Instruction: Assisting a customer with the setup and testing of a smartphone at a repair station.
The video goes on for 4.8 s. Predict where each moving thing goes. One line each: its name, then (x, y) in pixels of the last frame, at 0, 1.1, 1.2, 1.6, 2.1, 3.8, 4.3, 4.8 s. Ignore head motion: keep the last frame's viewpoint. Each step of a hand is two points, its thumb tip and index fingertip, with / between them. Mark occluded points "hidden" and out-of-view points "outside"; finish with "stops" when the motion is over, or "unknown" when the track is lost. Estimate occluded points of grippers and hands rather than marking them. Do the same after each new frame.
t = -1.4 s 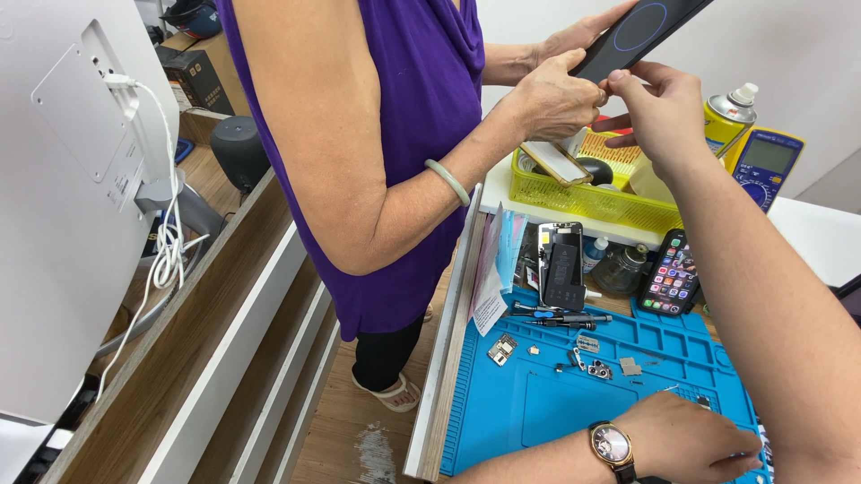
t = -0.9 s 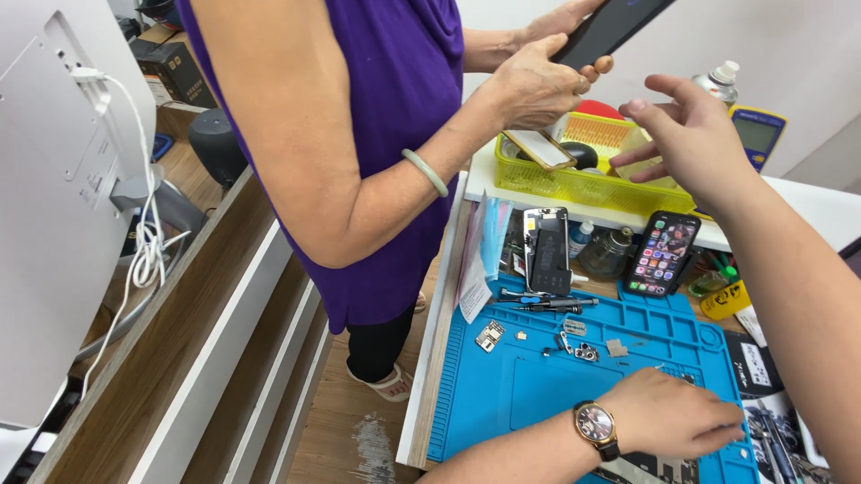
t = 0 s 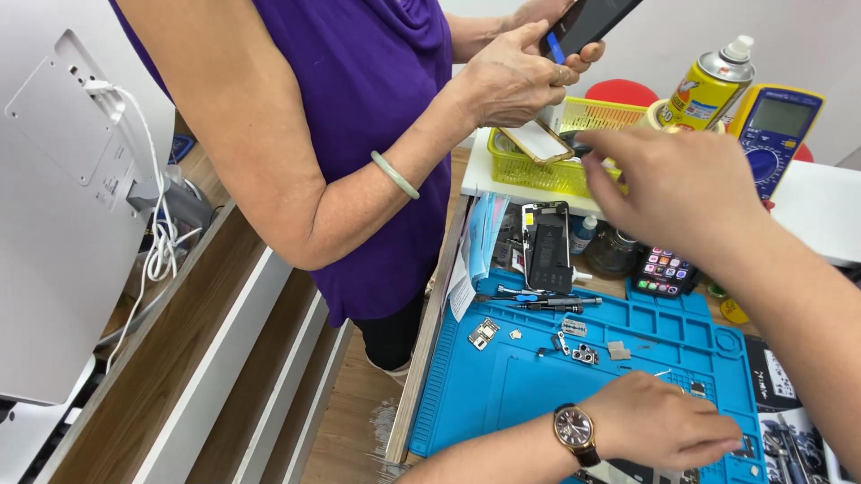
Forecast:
left hand: (728, 447)/(723, 445) outside/(742, 465) outside/(738, 463) (729, 472)/(727, 461) (732, 467)/(720, 461) (743, 466)/(739, 467) (729, 476)/(751, 456) outside
right hand: (592, 158)/(588, 139) (651, 81)/(611, 42) (647, 97)/(607, 59) (644, 135)/(600, 101) (617, 147)/(576, 105) (661, 326)/(644, 270) unknown

